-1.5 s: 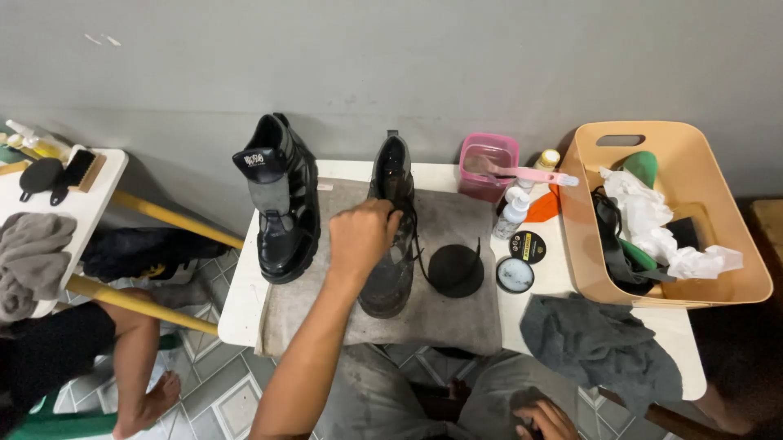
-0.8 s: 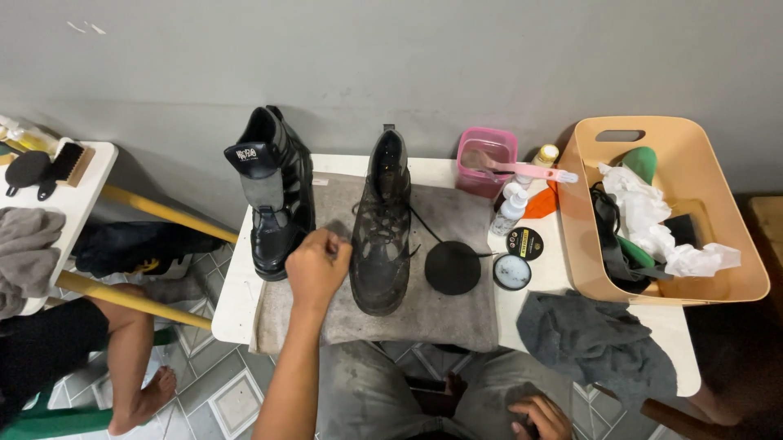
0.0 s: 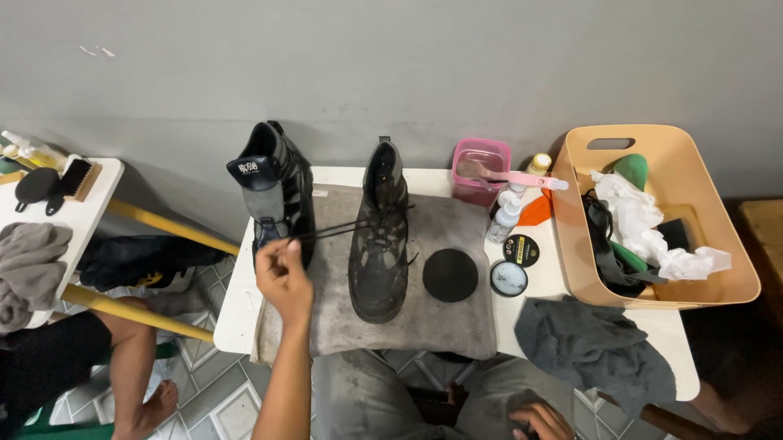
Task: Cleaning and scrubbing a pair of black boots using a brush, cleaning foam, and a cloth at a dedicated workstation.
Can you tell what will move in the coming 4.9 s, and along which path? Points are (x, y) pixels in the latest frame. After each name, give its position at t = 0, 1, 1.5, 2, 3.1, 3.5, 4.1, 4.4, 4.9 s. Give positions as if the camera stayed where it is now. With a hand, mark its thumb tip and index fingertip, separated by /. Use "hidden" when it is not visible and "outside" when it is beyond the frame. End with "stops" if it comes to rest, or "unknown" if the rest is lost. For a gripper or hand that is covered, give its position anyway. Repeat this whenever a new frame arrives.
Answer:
black shoelace: (361, 225) (373, 231) (368, 220) (366, 241) (376, 230) (380, 234) (377, 234) (376, 234) (370, 231)
left hand: (293, 243)/(289, 241) (358, 222)/(351, 223) (348, 219)/(347, 225) (328, 259)/(324, 254) (359, 219)/(368, 223) (378, 238)/(378, 226) (362, 233)/(363, 232) (351, 232)/(348, 237) (347, 228)/(349, 228)

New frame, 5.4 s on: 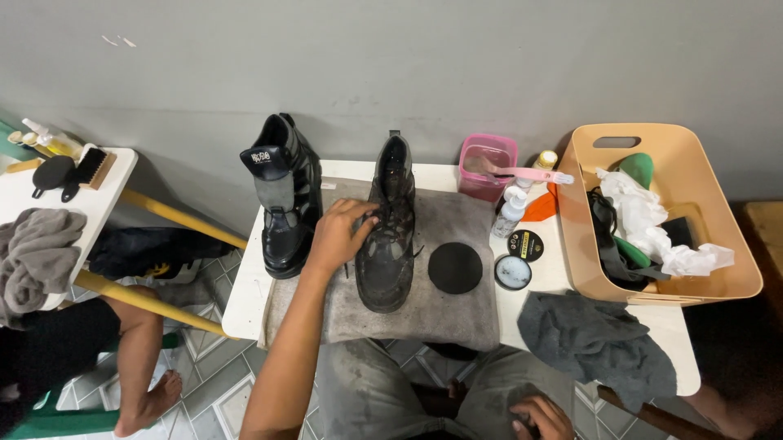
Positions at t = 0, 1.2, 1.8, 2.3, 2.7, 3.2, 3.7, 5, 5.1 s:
black shoelace: (387, 222) (368, 221) (387, 224) (367, 222) (376, 227) (376, 221) (390, 227) (383, 235) (383, 240)
left hand: (376, 220)/(378, 206) (329, 216)/(329, 204) (378, 224)/(379, 220) (311, 221)/(313, 223) (345, 240)/(340, 213) (347, 225)/(346, 229) (378, 234)/(383, 224) (420, 303)/(409, 273) (427, 323)/(408, 307)

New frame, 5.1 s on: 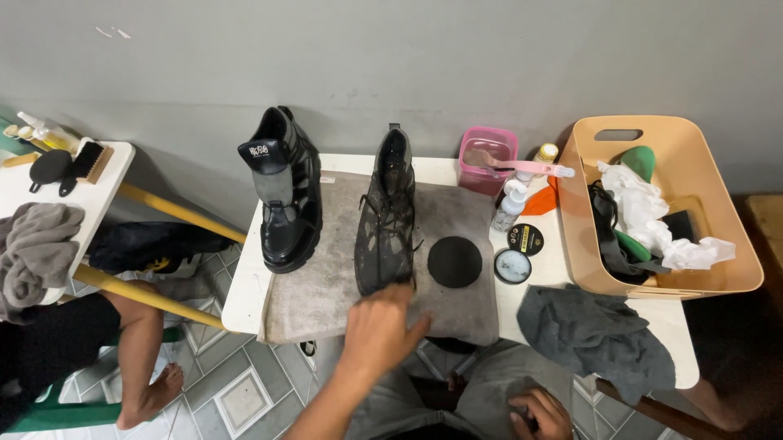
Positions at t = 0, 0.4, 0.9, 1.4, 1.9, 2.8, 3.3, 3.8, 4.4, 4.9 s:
black shoelace: (384, 232) (416, 257) (432, 279) (428, 275) (422, 275) (420, 273) (417, 270) (426, 268) (406, 251) (408, 252)
left hand: (428, 315)/(409, 300) (491, 413)/(485, 361) (478, 352)/(419, 340) (384, 222)/(384, 214) (370, 236)/(372, 236) (398, 199)/(392, 195) (357, 204)/(362, 207) (393, 194)/(378, 180) (334, 191)/(334, 196) (277, 206)/(325, 217)

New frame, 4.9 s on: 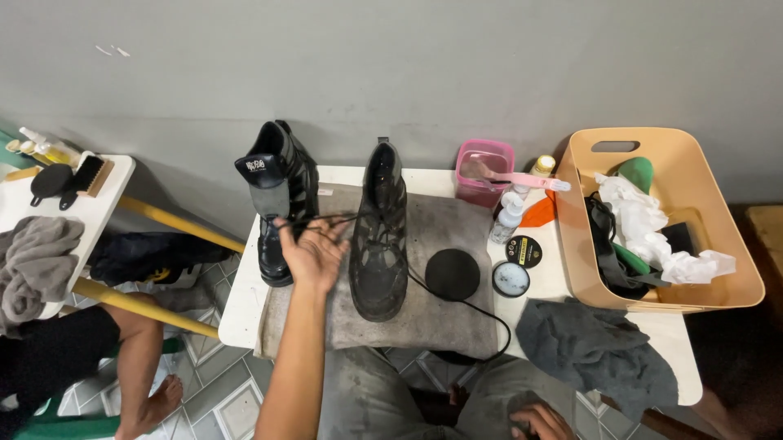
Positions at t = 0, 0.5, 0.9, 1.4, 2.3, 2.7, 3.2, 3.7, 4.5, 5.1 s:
black shoelace: (406, 266) (409, 273) (410, 276) (412, 277) (407, 281) (412, 287) (414, 266) (407, 259) (387, 246) (346, 255)
left hand: (275, 222)/(323, 232) (359, 280)/(336, 298) (378, 226)/(379, 218) (387, 227)/(382, 230) (395, 252)/(377, 244) (446, 233)/(460, 214) (388, 243)/(385, 237) (336, 261)/(335, 257) (302, 283)/(317, 252) (186, 340)/(213, 325)

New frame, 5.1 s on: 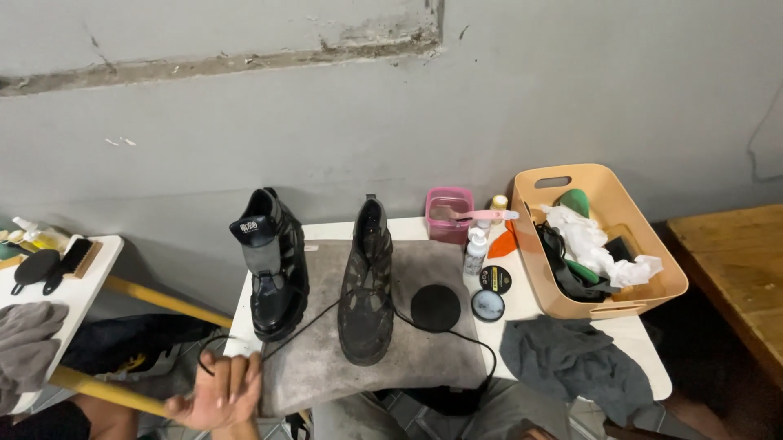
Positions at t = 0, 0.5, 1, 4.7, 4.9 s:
black shoelace: (343, 298) (333, 328) (333, 323) (588, 226) (576, 218)
left hand: (198, 394)/(224, 376) outside (373, 371)/(342, 353) (354, 379)/(333, 369) (390, 400)/(372, 389)

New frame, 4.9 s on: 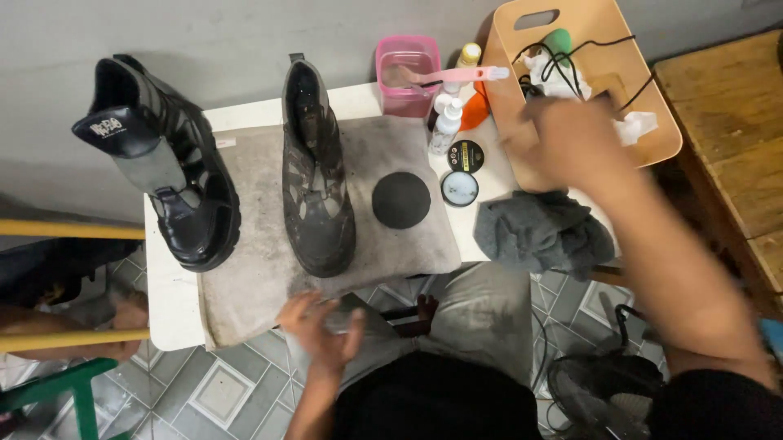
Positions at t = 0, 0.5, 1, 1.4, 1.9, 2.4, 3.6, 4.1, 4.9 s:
black polish tin lid with yellow label: (465, 156) (464, 147) (458, 189) (464, 193) (441, 240) (436, 246) (435, 230) (448, 228) (442, 231)
round polish tin with pale cream: (459, 188) (459, 188) (459, 188) (461, 200) (433, 245) (425, 249) (424, 232) (433, 232) (423, 230)
left hand: (357, 308)/(335, 301) (428, 270)/(419, 257) (427, 246)/(419, 234) (428, 243)/(419, 226) (417, 255)/(425, 228) (391, 234)/(433, 236) (423, 246)/(418, 203) (451, 263)/(419, 206) (430, 250)/(420, 202)
right hand: (505, 144)/(526, 117) (448, 163)/(482, 143) (461, 209)/(454, 172) (464, 219)/(457, 174) (442, 279)/(417, 215) (450, 273)/(403, 231) (441, 268)/(408, 210) (431, 240)/(458, 206) (445, 263)/(417, 205)

